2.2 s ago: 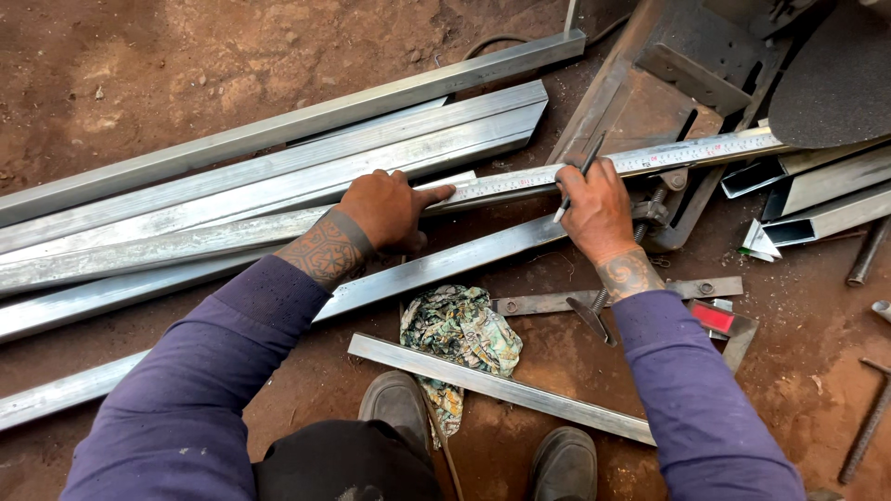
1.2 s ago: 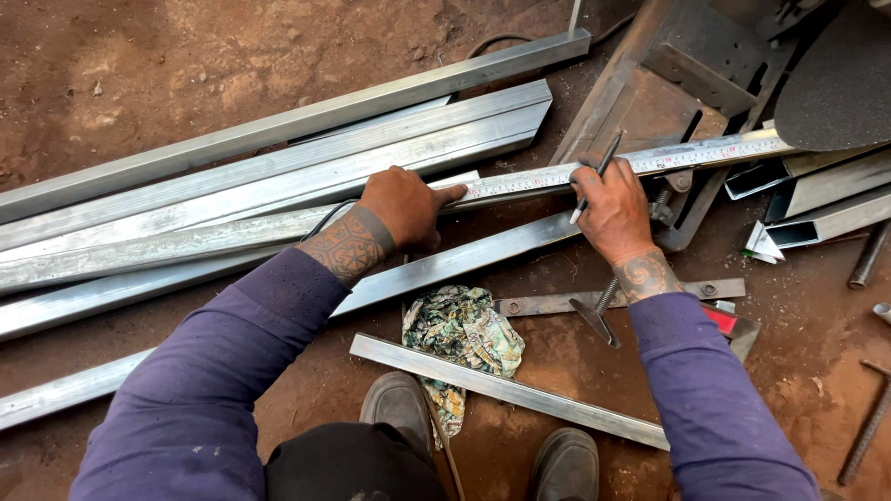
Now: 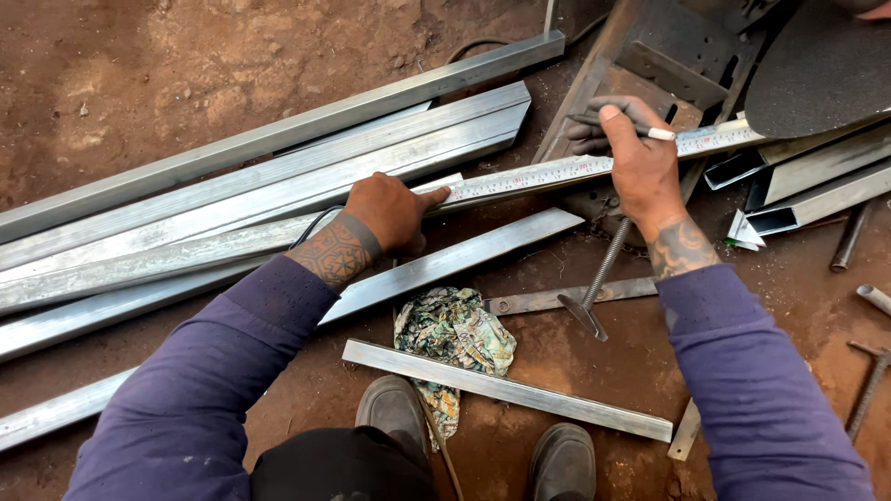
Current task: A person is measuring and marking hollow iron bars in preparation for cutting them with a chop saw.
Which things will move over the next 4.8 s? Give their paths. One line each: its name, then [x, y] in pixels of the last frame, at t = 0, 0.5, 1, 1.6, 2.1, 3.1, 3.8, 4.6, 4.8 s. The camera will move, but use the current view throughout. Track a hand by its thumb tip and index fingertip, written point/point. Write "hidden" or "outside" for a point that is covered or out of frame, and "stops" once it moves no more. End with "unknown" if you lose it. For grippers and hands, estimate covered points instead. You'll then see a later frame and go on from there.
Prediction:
dark marking pen with white end: [622, 127] [590, 146] [585, 144] [559, 153] [553, 155] [598, 170] [549, 184] stops
white tape measure: [592, 166] [551, 172] [626, 153] [606, 156] [603, 156] [585, 167] [602, 158] stops
right hand: [602, 105]/[583, 102] [561, 144]/[558, 140] [552, 151]/[549, 147] [538, 164]/[533, 160] [534, 165]/[529, 162] [581, 176]/[579, 161] [537, 181]/[537, 180] stops

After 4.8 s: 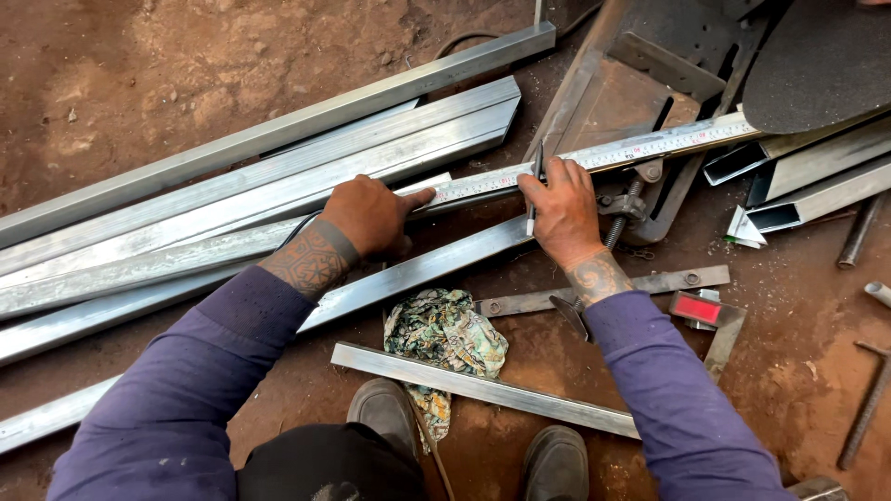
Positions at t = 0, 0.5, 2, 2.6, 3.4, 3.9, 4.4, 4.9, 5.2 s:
dark marking pen with white end: [533, 189] [456, 238] [555, 194] [557, 185] [557, 184] [596, 138] [584, 149] [490, 270] [535, 244]
white tape measure: [585, 160] [583, 162] [589, 161] [592, 161] [590, 161] [559, 171] [544, 176] [586, 164] [587, 164]
right hand: [528, 187]/[527, 185] [449, 242]/[439, 220] [544, 197]/[542, 181] [544, 185]/[545, 184] [544, 183]/[547, 181] [561, 137]/[555, 133] [549, 161]/[543, 156] [471, 267]/[461, 263] [517, 234]/[513, 219]

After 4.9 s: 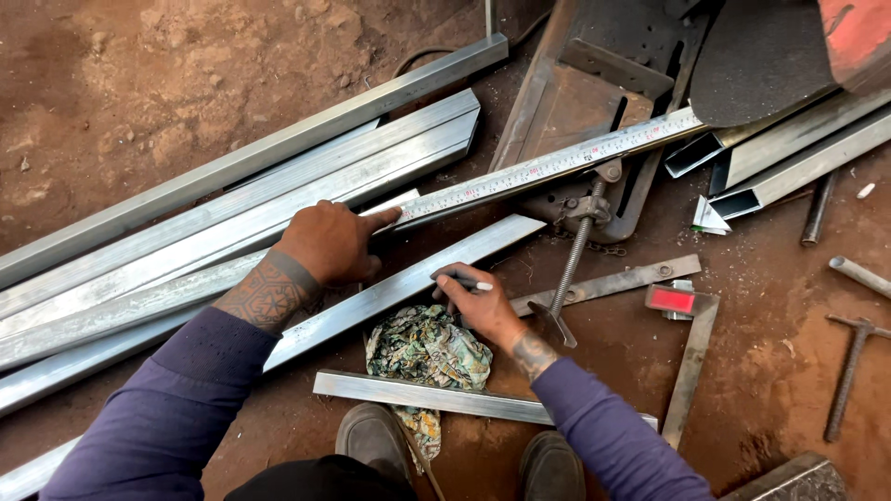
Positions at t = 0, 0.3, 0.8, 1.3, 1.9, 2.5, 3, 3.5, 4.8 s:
dark marking pen with white end: [464, 281] [504, 251] [510, 211] [510, 216] [510, 215] [548, 151] [521, 152] [516, 155] [514, 156]
white tape measure: [546, 167] [547, 167] [546, 166] [548, 166] [547, 166] [514, 180] [569, 154] stops
right hand: [443, 280]/[434, 277] [486, 243]/[480, 228] [498, 218]/[493, 199] [498, 219]/[493, 205] [498, 219]/[493, 207] [530, 139]/[511, 134] [504, 167]/[497, 163] [496, 166]/[494, 163] [496, 168]/[492, 166]

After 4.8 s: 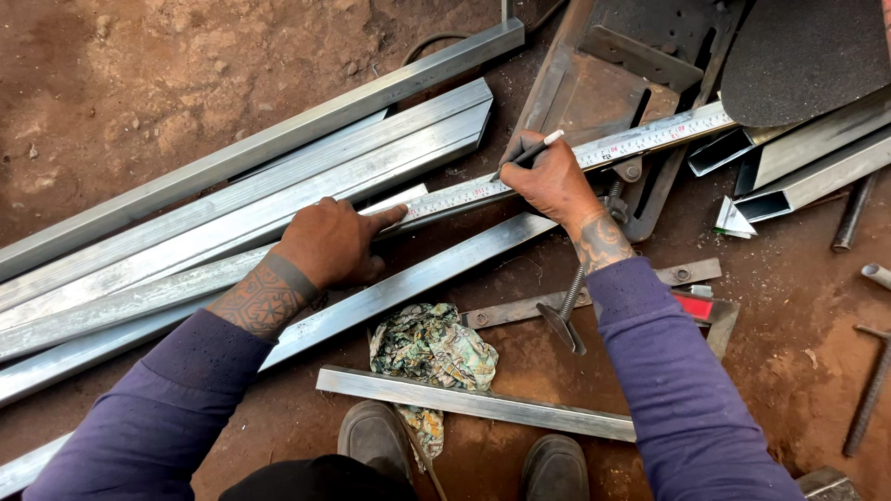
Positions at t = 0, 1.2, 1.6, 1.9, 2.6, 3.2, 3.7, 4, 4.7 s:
dark marking pen with white end: [528, 154] [544, 196] [520, 208] [516, 212] stops
white tape measure: [582, 156] [565, 161] stops
right hand: [508, 167]/[504, 164] [536, 184]/[523, 172] [511, 213]/[505, 188] [506, 219]/[501, 192] [499, 228]/[492, 200] [498, 221]/[494, 196] [505, 222]/[495, 198] stops

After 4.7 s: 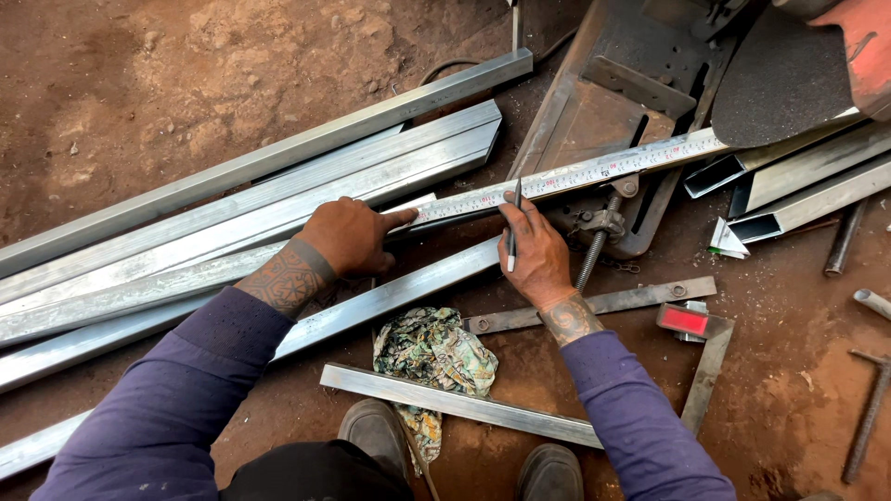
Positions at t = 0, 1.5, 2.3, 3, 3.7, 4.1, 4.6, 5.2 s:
dark marking pen with white end: [514, 224] [557, 214] [554, 214] [547, 215] [469, 232] [524, 227] [461, 227] [444, 236]
right hand: [509, 229]/[501, 205] [541, 219]/[546, 189] [538, 219]/[544, 190] [534, 225]/[536, 198] [461, 237]/[456, 211] [501, 225]/[509, 194] [455, 233]/[449, 201] [442, 251]/[431, 218]

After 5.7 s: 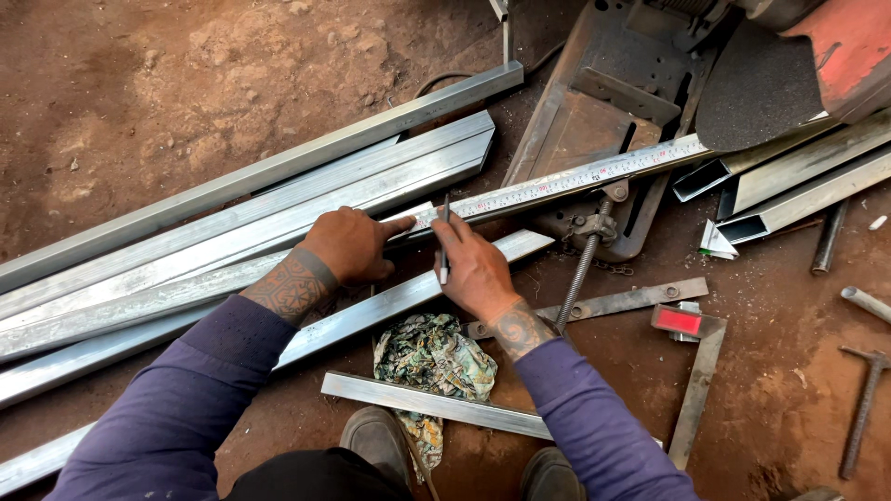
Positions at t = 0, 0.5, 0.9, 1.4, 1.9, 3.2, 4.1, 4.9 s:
dark marking pen with white end: [445, 239] [553, 201] [543, 206] [541, 208] [541, 207] [510, 224] stops
right hand: [445, 253]/[435, 221] [539, 205]/[545, 181] [532, 213]/[536, 187] [530, 220]/[535, 190] [531, 221]/[533, 191] [511, 227]/[500, 208] [514, 225]/[499, 211] [520, 232]/[500, 213]

